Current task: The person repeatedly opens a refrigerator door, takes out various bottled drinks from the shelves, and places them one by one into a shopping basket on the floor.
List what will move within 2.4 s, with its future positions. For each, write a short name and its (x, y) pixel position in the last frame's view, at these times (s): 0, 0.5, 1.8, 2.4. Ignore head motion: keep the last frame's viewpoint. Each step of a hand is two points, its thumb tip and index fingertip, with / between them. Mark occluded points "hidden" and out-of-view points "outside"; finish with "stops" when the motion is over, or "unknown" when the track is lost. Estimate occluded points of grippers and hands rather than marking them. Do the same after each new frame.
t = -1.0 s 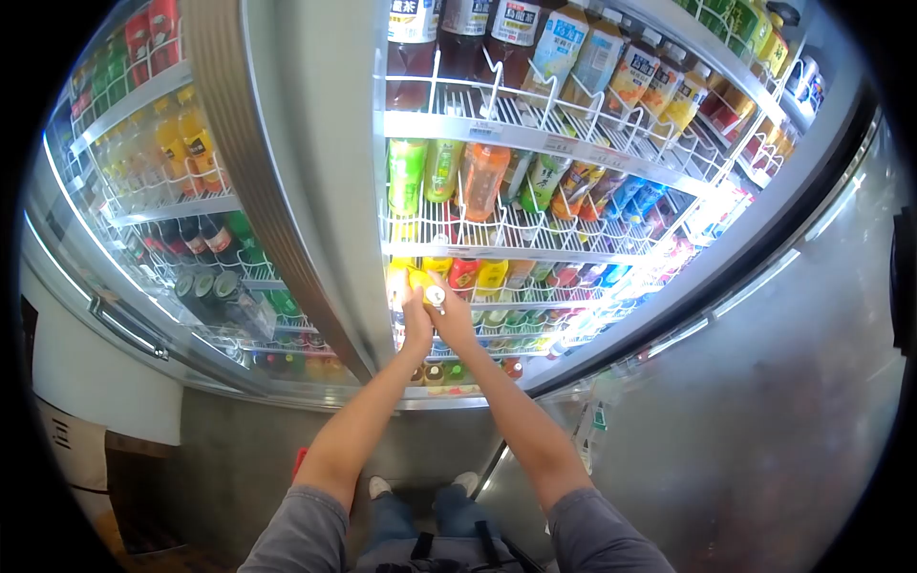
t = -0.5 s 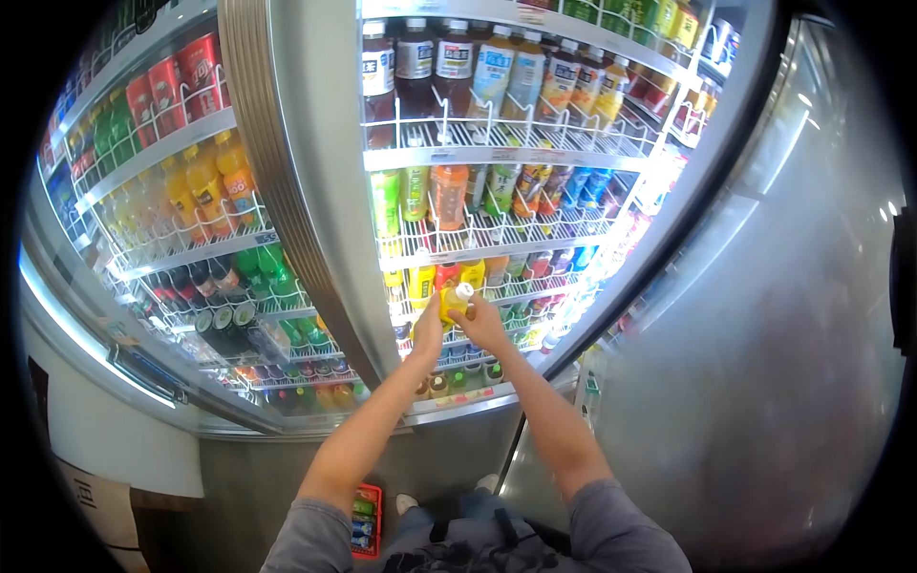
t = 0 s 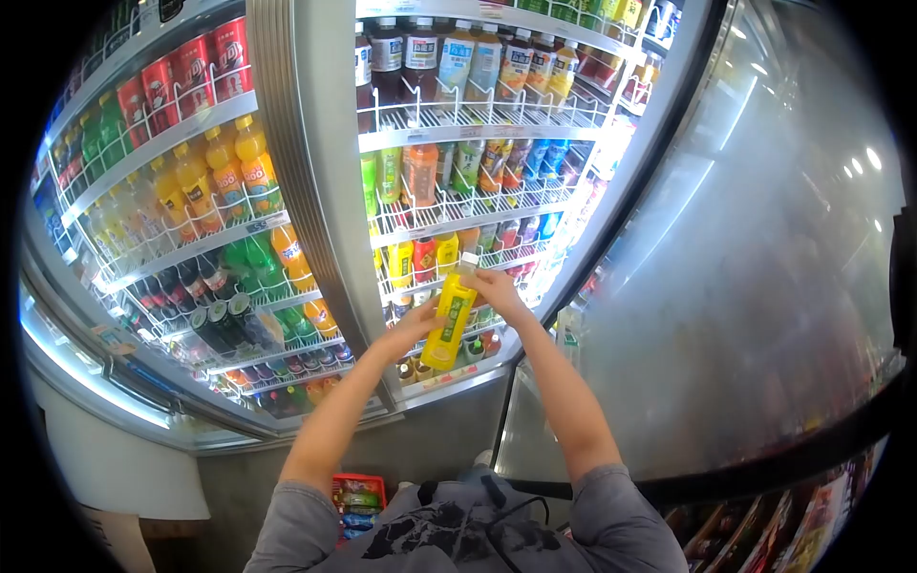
yellow drink bottle with white cap: (450, 318) (453, 355) (277, 501) (275, 534)
left hand: (446, 320)/(445, 294) (448, 368)/(446, 335) (285, 519)/(261, 490) (283, 545)/(269, 532)
right hand: (466, 278)/(462, 280) (462, 312)/(462, 310) (279, 505)/(269, 477) (277, 537)/(265, 517)

